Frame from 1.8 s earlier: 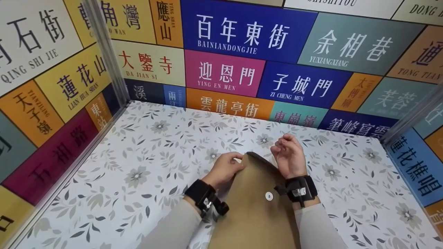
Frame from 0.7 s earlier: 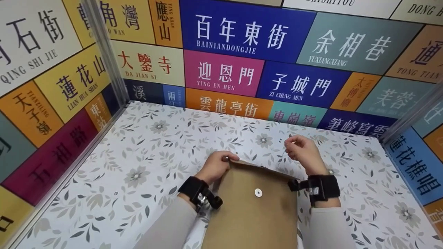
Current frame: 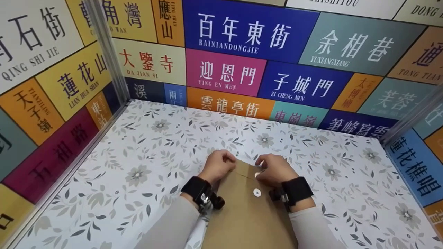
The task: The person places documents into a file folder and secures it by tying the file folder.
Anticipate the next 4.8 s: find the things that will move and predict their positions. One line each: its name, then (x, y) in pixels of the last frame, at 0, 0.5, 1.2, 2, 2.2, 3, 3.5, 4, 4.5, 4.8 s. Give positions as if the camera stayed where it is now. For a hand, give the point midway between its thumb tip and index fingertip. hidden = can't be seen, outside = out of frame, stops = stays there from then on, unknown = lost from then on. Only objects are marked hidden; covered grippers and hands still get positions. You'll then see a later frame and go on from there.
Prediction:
brown string-tie file folder: (249, 213) (252, 201) (272, 192) (282, 196) stops
left hand: (238, 160) (225, 144) (221, 177) (237, 218) (237, 217) (237, 215) stops
right hand: (262, 167) (261, 163) (259, 177) (249, 176) (239, 179) (242, 175) (243, 176) (252, 178) (253, 180) (254, 184)

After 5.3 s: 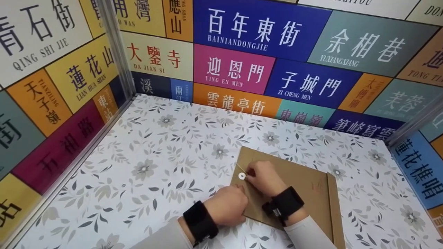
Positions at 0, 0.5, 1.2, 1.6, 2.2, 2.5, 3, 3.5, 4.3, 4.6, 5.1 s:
right hand: (251, 171) (249, 167) (272, 167) (288, 170) (290, 172) (294, 173) (297, 194) (298, 196) (273, 184) stops

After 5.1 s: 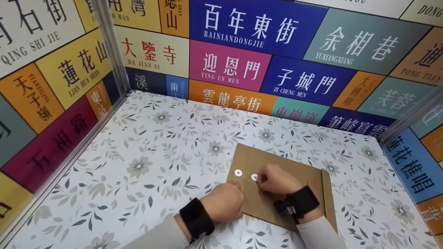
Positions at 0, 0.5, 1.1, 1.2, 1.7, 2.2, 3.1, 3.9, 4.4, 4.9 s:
brown string-tie file folder: (282, 190) (285, 191) (287, 195) (287, 195) (288, 194) (288, 195) (296, 202) (287, 201) stops
left hand: (241, 205) (241, 204) (242, 202) (241, 202) (244, 202) (245, 204) (245, 216) (244, 206) (239, 205) (239, 193)
right hand: (266, 182) (273, 176) (276, 187) (277, 187) (278, 173) (294, 167) (255, 157) (269, 153) (259, 157) (259, 158)

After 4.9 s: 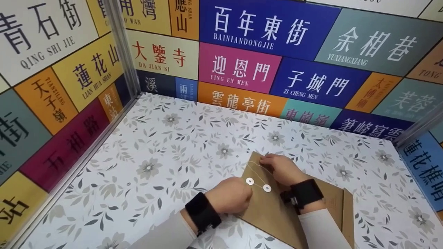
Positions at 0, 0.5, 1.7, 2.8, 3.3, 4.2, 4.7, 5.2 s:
brown string-tie file folder: (295, 205) (292, 204) (293, 204) (294, 204) (299, 202) (298, 201) (288, 191) (285, 188)
left hand: (249, 196) (256, 164) (246, 168) (240, 213) (269, 220) (251, 205) (238, 202) (239, 198)
right hand: (268, 161) (269, 162) (270, 164) (269, 168) (267, 170) (267, 166) (267, 176) (266, 192)

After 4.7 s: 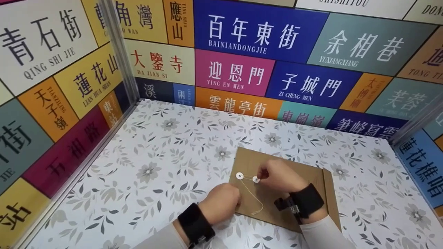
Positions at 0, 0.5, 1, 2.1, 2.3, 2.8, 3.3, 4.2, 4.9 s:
brown string-tie file folder: (284, 190) (281, 187) (281, 187) (284, 189) (284, 189) (285, 189) (284, 188) (275, 184) (269, 180)
left hand: (236, 202) (237, 199) (238, 198) (241, 202) (240, 202) (239, 203) (239, 203) (229, 193) (230, 192)
right hand: (263, 177) (263, 193) (263, 192) (277, 186) (277, 185) (274, 172) unknown

